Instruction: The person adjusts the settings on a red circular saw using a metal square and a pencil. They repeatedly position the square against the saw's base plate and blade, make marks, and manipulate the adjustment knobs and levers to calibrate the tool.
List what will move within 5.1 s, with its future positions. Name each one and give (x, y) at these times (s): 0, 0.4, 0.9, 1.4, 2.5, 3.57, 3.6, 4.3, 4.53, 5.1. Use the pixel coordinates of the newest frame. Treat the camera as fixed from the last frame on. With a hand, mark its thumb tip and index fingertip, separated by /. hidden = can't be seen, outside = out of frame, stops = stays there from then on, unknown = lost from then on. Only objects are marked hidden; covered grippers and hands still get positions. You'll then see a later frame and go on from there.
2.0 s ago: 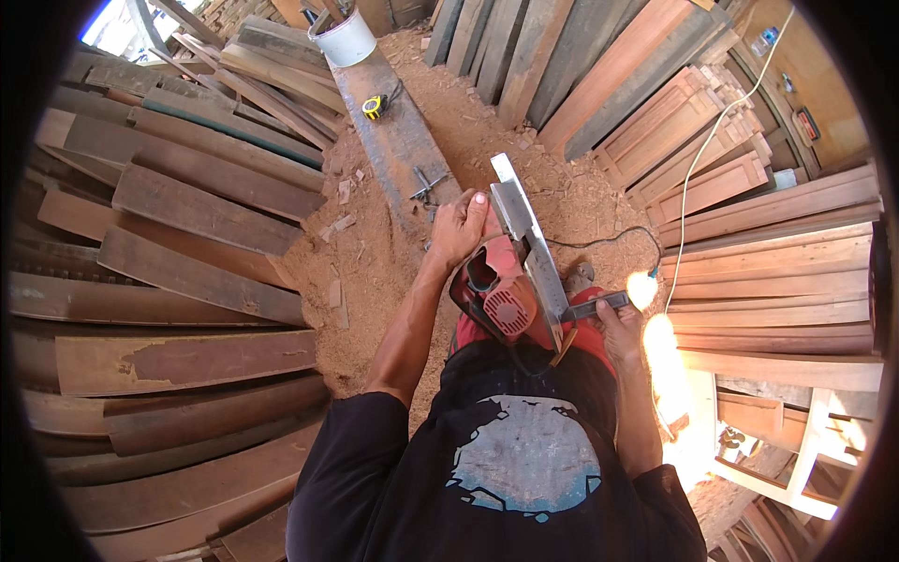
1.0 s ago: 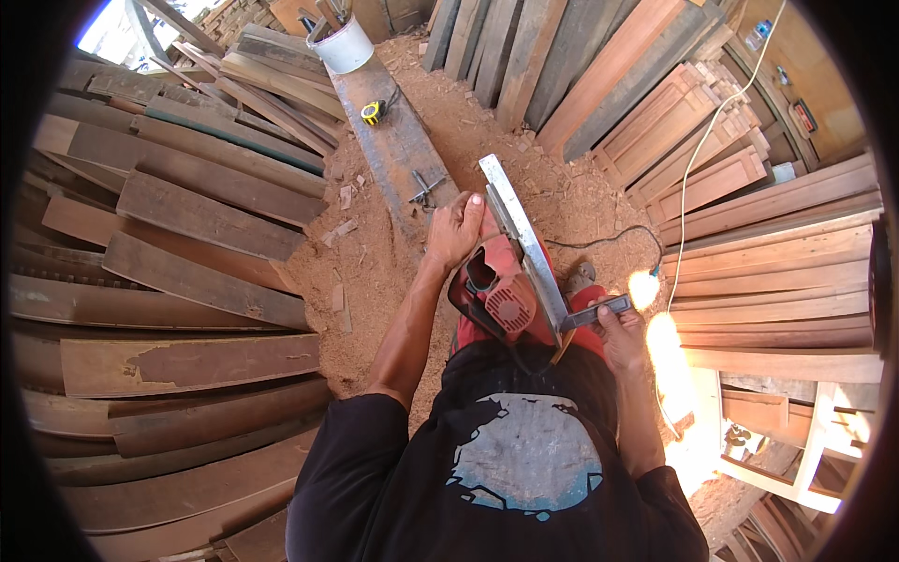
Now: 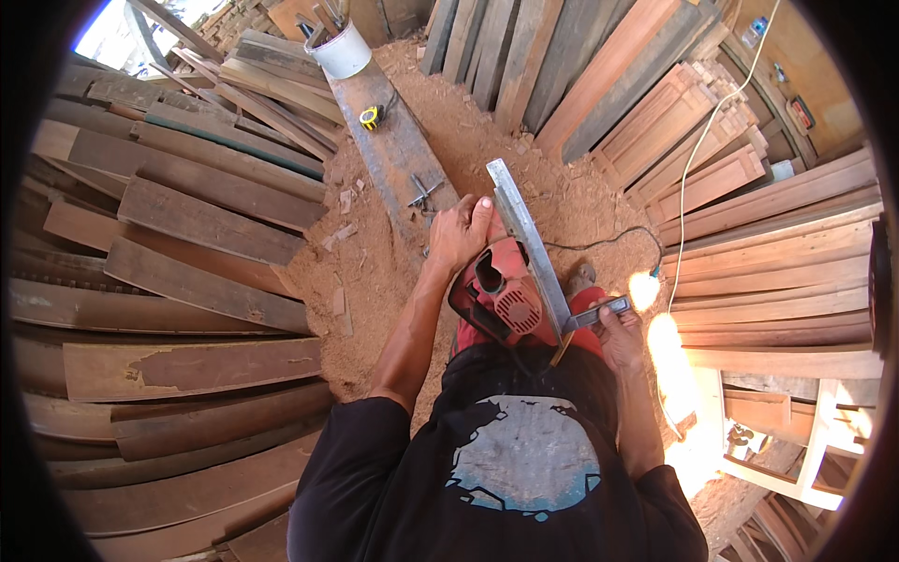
red electric planer (power tool): (510, 288) (514, 278) (518, 264) (530, 255) (549, 304) (511, 281) (506, 280) (493, 286) (495, 285) (501, 293)
metal try square with black handle: (544, 274) (631, 287) (592, 293) (586, 264) hidden (578, 273) (584, 271) (559, 256) (539, 271) (538, 277)
left hand: (487, 200)/(479, 209) (489, 191)/(479, 201) (504, 183)/(489, 199) (514, 192)/(496, 198) (520, 260)/(511, 255) (472, 218)/(476, 224) (470, 218)/(476, 224) (439, 210)/(457, 235) (443, 211)/(453, 239) (453, 209)/(466, 230)
right hand: (604, 309)/(603, 303) (639, 289)/(640, 288) (511, 332)/(528, 313) (512, 310)/(523, 293) (567, 323)/(572, 298) (594, 303)/(598, 302) (614, 298)/(612, 300) (619, 291)/(620, 282) (604, 293)/(607, 288) (600, 297)/(602, 297)

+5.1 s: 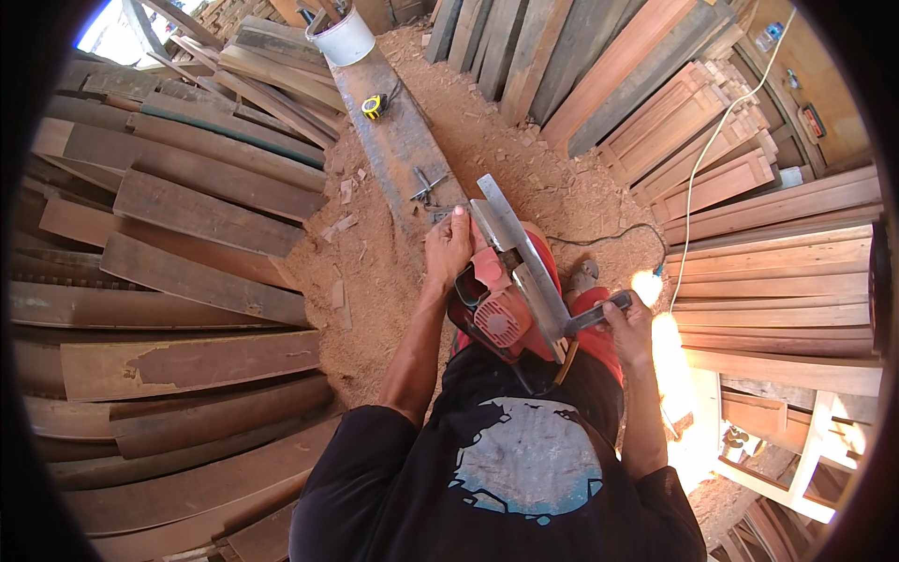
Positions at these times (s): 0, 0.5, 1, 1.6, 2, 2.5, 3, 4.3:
red electric planer (power tool): (506, 295) (510, 297) (510, 296) (502, 288) (502, 288) (500, 278) (498, 290) (496, 298)
metal try square with black handle: (544, 280) (547, 282) (547, 281) (539, 283) (540, 286) (533, 273) (521, 292) (518, 298)
left hand: (458, 207)/(471, 228) (474, 206)/(475, 222) (473, 205)/(475, 223) (463, 199)/(481, 208) (463, 202)/(485, 214) (497, 192)/(491, 201) (488, 214)/(486, 209) (472, 217)/(462, 226)
right hand: (606, 302)/(608, 302) (607, 308)/(608, 307) (618, 309)/(618, 307) (605, 326)/(605, 325) (604, 322)/(604, 323) (595, 298)/(598, 296) (585, 337)/(588, 334) (591, 345)/(592, 343)

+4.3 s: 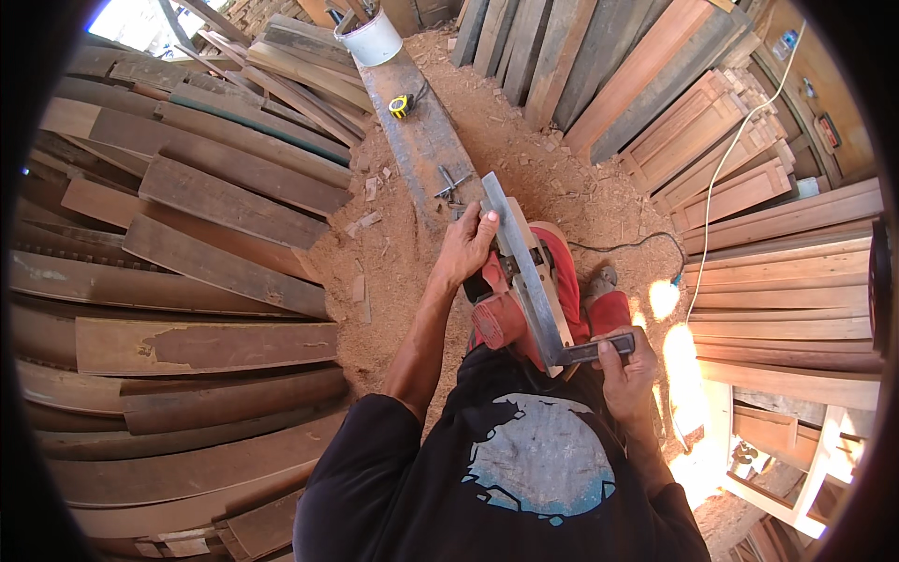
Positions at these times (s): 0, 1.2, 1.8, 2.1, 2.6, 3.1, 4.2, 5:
red electric planer (power tool): (514, 294) (520, 295) (523, 293) (522, 294) (522, 294) (526, 291) (526, 283) (556, 267)
metal try square with black handle: (535, 292) (559, 286) (559, 284) (559, 284) (563, 287) (564, 285) (589, 281) (608, 286)
left hand: (493, 212)/(483, 222) (504, 215)/(489, 221) (506, 213)/(492, 216) (504, 212)/(492, 214) (513, 211)/(495, 211) (519, 211)/(499, 204) (517, 206)/(502, 204) (570, 199)/(540, 204)
right hand: (605, 341)/(606, 340) (621, 328)/(622, 327) (620, 326)/(622, 324) (622, 325)/(621, 324) (621, 319)/(621, 319) (621, 315)/(622, 316) (635, 308)/(637, 306) (540, 340)/(554, 307)

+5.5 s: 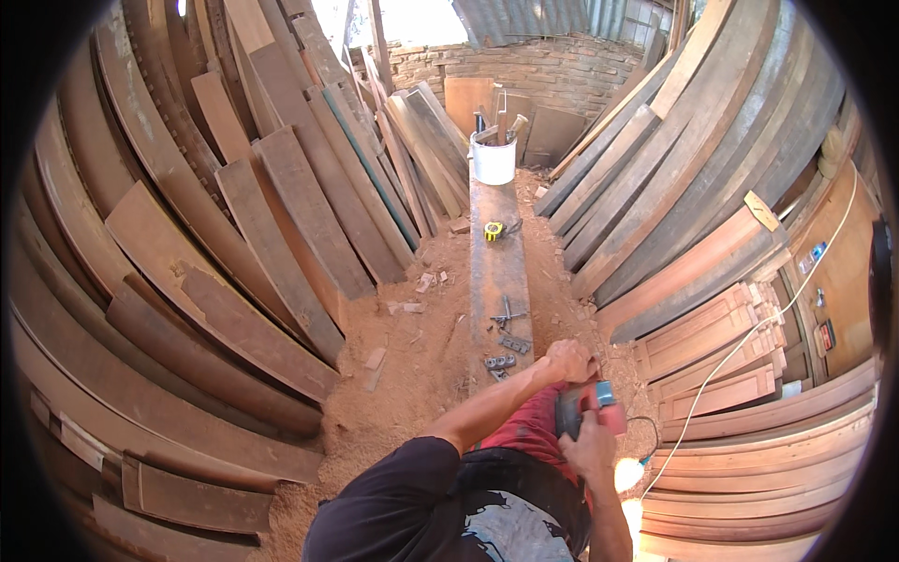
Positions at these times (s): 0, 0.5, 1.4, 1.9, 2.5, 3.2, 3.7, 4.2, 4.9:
red electric planer (power tool): (587, 407) (587, 441) (589, 435) (571, 405) (537, 407) (535, 408) (535, 409) (536, 413) (543, 416)
metal try square with black handle: hidden hidden hidden (605, 430) (597, 419) (586, 407) (575, 411) (576, 414) (580, 420)
left hand: (598, 369)/(585, 356) (586, 401)/(578, 391) (581, 396)/(582, 389) (561, 362)/(551, 357) (534, 348)/(536, 348) (525, 334)/(531, 354) (520, 332)/(529, 352) (530, 330)/(539, 348) (545, 330)/(549, 347)
right hand: (565, 437)/(586, 422) (594, 457)/(605, 435) (596, 458)/(604, 439) (532, 442)/(550, 431) (652, 437)/(655, 421) (620, 443)/(622, 437) (611, 447)/(612, 443) (609, 460)/(611, 457) (608, 475)/(610, 470)

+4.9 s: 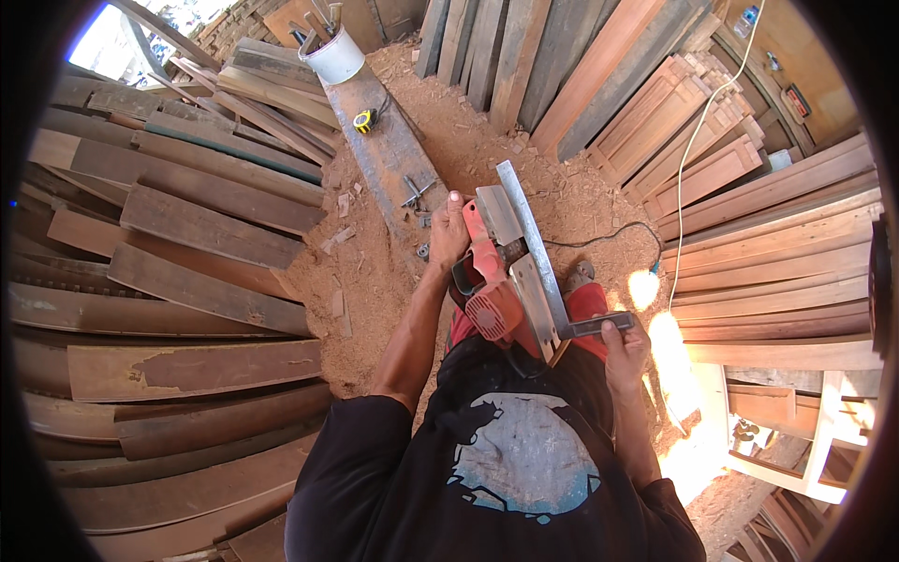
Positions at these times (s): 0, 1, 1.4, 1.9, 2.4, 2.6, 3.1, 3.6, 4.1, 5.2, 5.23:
red electric planer (power tool): (503, 284) (503, 288) (504, 287) (492, 291) (483, 286) (483, 288) (491, 288) (497, 284) stops
metal try square with black handle: (546, 273) (543, 276) (544, 278) (529, 279) (523, 274) (523, 275) (530, 273) stops
left hand: (454, 192)/(475, 205) (469, 195)/(482, 204) (467, 196)/(480, 204) (438, 206)/(458, 214) (414, 216)/(439, 222) (414, 216)/(440, 224) (429, 210)/(452, 216) (442, 204)/(461, 215) (450, 203)/(464, 214) stops
right hand: (606, 324)/(607, 317) (605, 326)/(604, 323) (605, 330)/(604, 324) (604, 324)/(601, 318) (598, 309)/(597, 302) (597, 310)/(596, 304) (602, 312)/(601, 305) (602, 306)/(601, 305) (599, 293)/(598, 295) stops

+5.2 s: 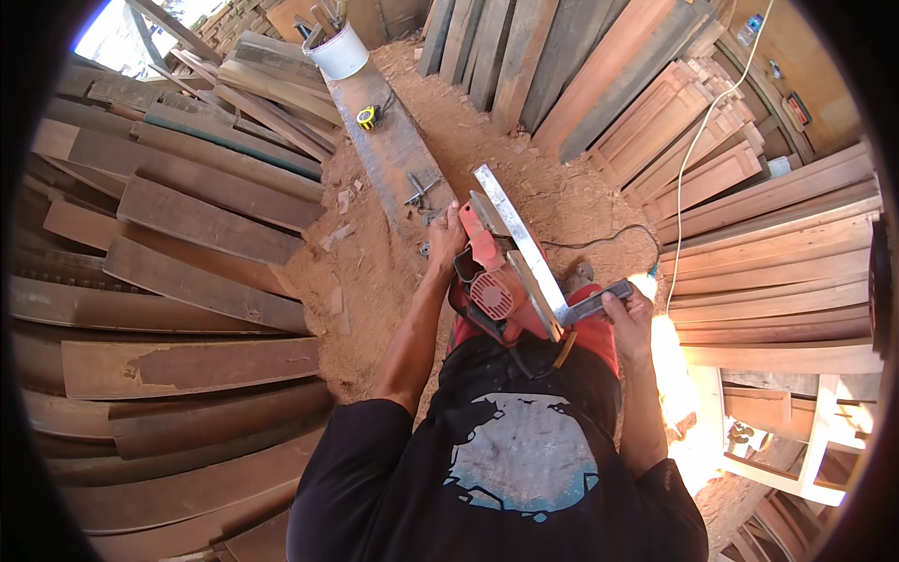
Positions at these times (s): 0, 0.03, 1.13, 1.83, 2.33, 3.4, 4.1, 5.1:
red electric planer (power tool): (499, 278) (498, 278) (501, 288) (526, 257) (539, 251) (543, 249) (496, 274) (488, 279)
metal try square with black handle: (539, 268) (538, 270) (537, 279) (579, 274) hidden hidden (551, 263) (526, 268)
left hand: (454, 201)/(467, 215) (454, 202)/(467, 215) (454, 202)/(466, 208) (498, 191)/(487, 196) (519, 206)/(513, 206) (512, 214)/(505, 206) (448, 205)/(468, 215) (431, 197)/(457, 212)
right hand: (606, 295)/(604, 295) (605, 295)/(603, 295) (608, 314)/(606, 309) (506, 326)/(518, 290) (549, 295)/(559, 270) (554, 297)/(559, 269) (574, 292)/(565, 258) (591, 308)/(591, 295)

